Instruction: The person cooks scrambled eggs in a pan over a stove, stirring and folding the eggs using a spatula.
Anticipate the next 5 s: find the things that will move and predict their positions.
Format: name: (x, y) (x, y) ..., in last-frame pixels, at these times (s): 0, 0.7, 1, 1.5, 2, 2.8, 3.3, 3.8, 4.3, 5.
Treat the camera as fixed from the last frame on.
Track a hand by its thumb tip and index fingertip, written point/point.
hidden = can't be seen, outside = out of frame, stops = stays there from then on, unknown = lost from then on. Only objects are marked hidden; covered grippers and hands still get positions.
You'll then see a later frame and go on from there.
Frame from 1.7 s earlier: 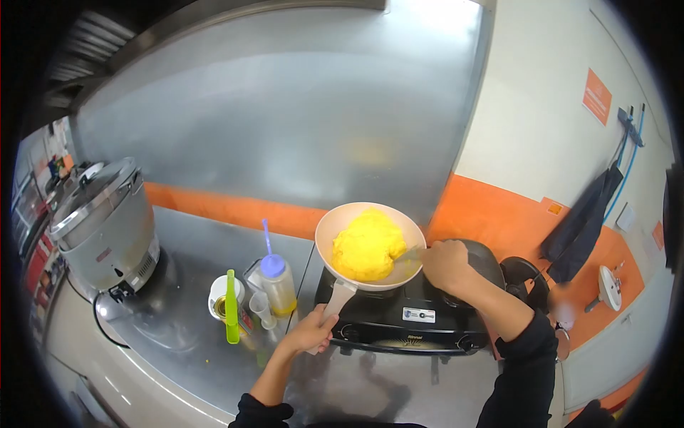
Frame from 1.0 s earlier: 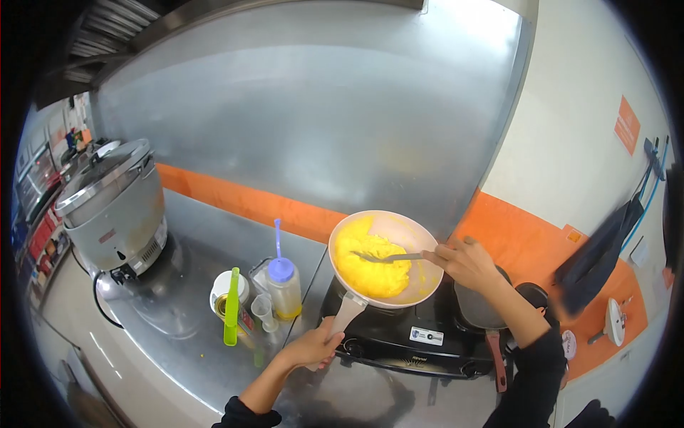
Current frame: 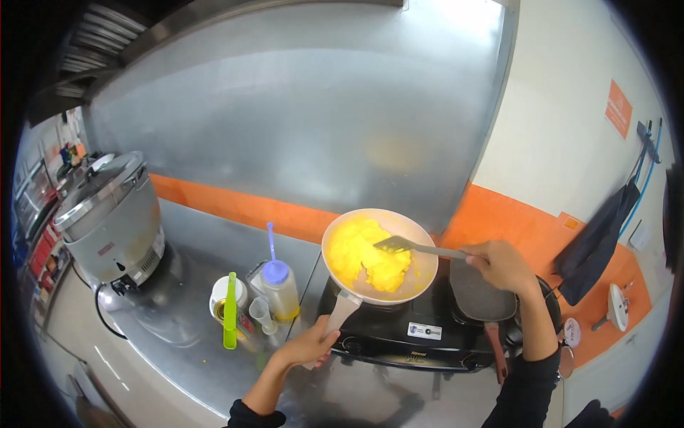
gray slotted spatula: (425, 249) (392, 255) (395, 283) (379, 242) (453, 254) (442, 250) (410, 268) (426, 300) (447, 266) (389, 233)
yellow scrambled eggs: (367, 255) (378, 263) (379, 255) (390, 251) (382, 263) (376, 260) (367, 265) (368, 268) (373, 265) (367, 265)
right hand: (469, 257)/(466, 258) (415, 272)/(412, 275) (428, 311)/(428, 301) (371, 258)/(372, 260) (472, 281)/(475, 276) (461, 261)/(463, 260) (443, 286)/(434, 271) (465, 304)/(454, 293) (480, 283)/(476, 270) (416, 230)/(408, 228)

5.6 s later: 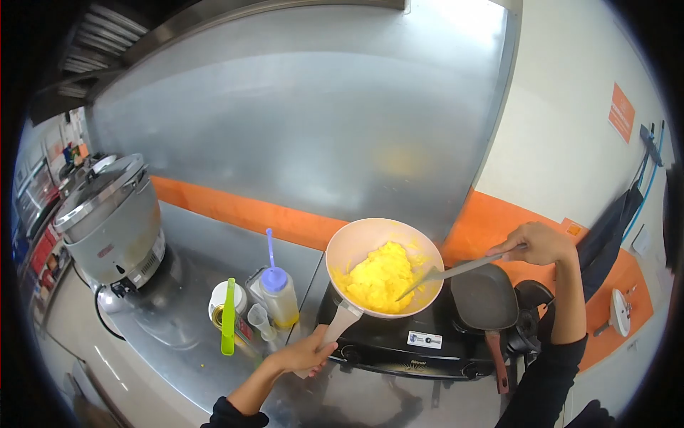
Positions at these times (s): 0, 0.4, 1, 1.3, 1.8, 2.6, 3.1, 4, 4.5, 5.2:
gray slotted spatula: (454, 271) (403, 285) (443, 261) (412, 258) (442, 277) (425, 277) (423, 253) (460, 286) (407, 271) (370, 270)
yellow scrambled eggs: (377, 279) (381, 272) (376, 269) (369, 271) (379, 289) (375, 272) (372, 270) (384, 286) (382, 283) (393, 274)
right hand: (503, 260)/(488, 252) (437, 300)/(424, 287) (464, 272)/(463, 268) (432, 264)/(427, 263) (490, 290)/(480, 277) (457, 293)/(454, 283) (447, 260)/(448, 260) (500, 269)/(487, 263) (436, 283)/(428, 283) (377, 299)/(380, 294)

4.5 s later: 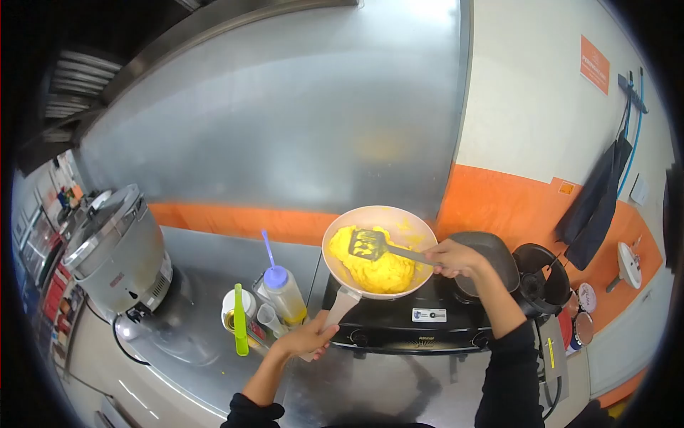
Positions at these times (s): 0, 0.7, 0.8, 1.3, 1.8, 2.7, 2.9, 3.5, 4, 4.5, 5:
gray slotted spatula: (398, 250) (362, 254) (385, 249) (352, 263) (382, 284) (421, 232) (400, 229) (434, 226) (415, 253) (425, 261) (415, 272)
yellow scrambled eggs: (375, 265) (385, 254) (381, 265) (385, 256) (380, 255) (377, 258) (375, 259) (373, 268) (373, 266) (366, 277) (370, 272)
right hand: (426, 257)/(419, 259) (373, 280)/(376, 276) (402, 261)/(400, 267) (360, 291)/(364, 284) (413, 291)/(411, 288) (440, 238)/(441, 238) (417, 229)/(413, 226) (468, 231)/(461, 226) (432, 257)/(429, 254) (479, 264)/(462, 252) (443, 269)/(434, 271)

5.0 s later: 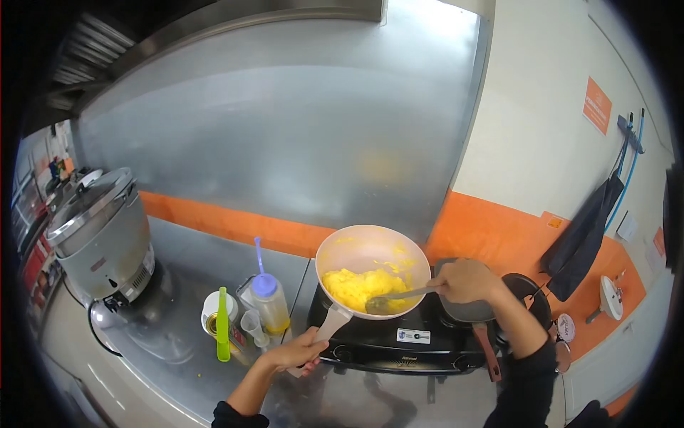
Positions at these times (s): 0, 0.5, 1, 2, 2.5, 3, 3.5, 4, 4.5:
gray slotted spatula: (408, 293) (425, 264) (394, 262) (389, 305) (412, 273) (401, 252) (405, 268) (429, 293) (401, 272)
yellow scrambled eggs: (364, 290) (362, 272) (356, 270) (366, 283) (366, 269) (361, 270) (367, 287) (369, 285) (363, 274)
right hand: (437, 292)/(427, 293) (454, 280)/(452, 279) (409, 263)/(406, 264) (426, 311)/(416, 305) (445, 288)/(436, 276) (420, 253)/(418, 251) (439, 267)/(430, 258) (469, 285)/(456, 278) (427, 281)/(424, 274)

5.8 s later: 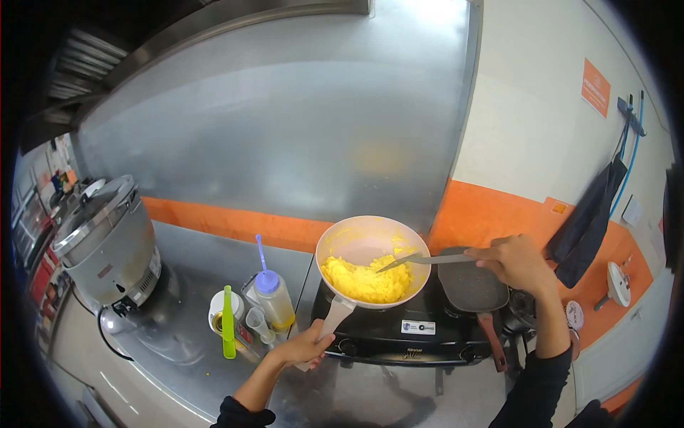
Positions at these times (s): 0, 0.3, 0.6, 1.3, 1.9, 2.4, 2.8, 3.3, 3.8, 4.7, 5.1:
gray slotted spatula: (433, 260) (414, 291) (387, 259) (397, 246) (434, 272) (410, 239) (410, 247) (391, 264) (405, 286) (396, 293) (376, 259)
yellow scrambled eggs: (367, 280) (367, 278) (362, 258) (360, 262) (363, 275) (354, 271) (358, 271) (354, 276) (353, 272) (370, 259) (374, 255)
right hand: (480, 262)/(471, 252) (449, 287)/(435, 284) (408, 271)/(407, 267) (419, 255)/(417, 253) (471, 258)/(457, 256) (448, 245)/(446, 239) (422, 249)/(430, 248) (436, 273)/(430, 262) (444, 279)/(432, 273) (433, 298)/(431, 293) (393, 274)/(397, 274)

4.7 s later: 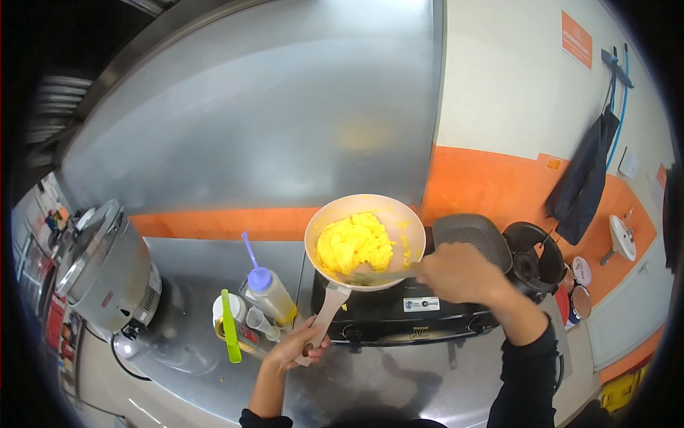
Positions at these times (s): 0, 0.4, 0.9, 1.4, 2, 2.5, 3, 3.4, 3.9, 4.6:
gray slotted spatula: (387, 276) (364, 240) (355, 251) (375, 264) (351, 245) (404, 269) (392, 258) (380, 223) (385, 229) (368, 232)
yellow scrambled eggs: (354, 243) (362, 237) (363, 238) (367, 242) (358, 237) (349, 247) (338, 241) (335, 239) (340, 241) (340, 243)
right hand: (427, 277)/(424, 271) (384, 254)/(389, 253) (378, 266)/(371, 256) (413, 264)/(402, 254) (365, 259)/(367, 260) (437, 255)/(436, 253) (412, 242)/(413, 241) (405, 212)/(408, 212) (412, 214)/(414, 215) (405, 240)/(389, 232)

